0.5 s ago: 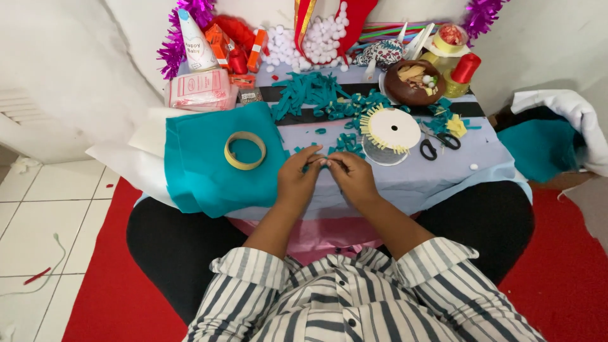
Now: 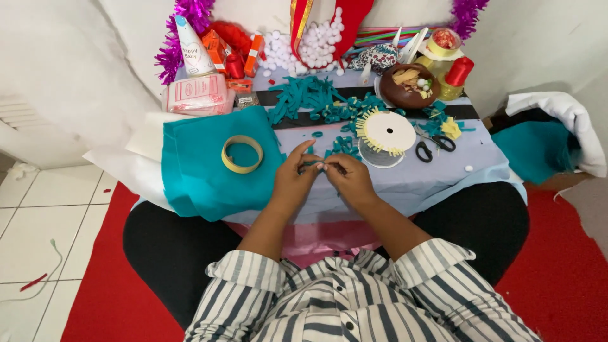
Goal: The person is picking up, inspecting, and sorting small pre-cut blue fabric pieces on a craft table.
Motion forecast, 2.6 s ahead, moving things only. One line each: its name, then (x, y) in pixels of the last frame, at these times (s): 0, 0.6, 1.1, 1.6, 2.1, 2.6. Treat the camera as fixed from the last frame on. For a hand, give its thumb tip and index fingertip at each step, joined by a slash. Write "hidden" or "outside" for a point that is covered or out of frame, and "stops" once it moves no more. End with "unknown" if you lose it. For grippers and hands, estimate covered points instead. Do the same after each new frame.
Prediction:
left hand: (321, 166)/(315, 141) (321, 166)/(316, 143) (321, 167)/(303, 140) (324, 174)/(326, 158) stops
right hand: (325, 166)/(323, 162) (326, 168)/(322, 159) (332, 166)/(335, 165) (343, 141)/(343, 138) (330, 204)/(325, 204) (328, 233)/(322, 234)

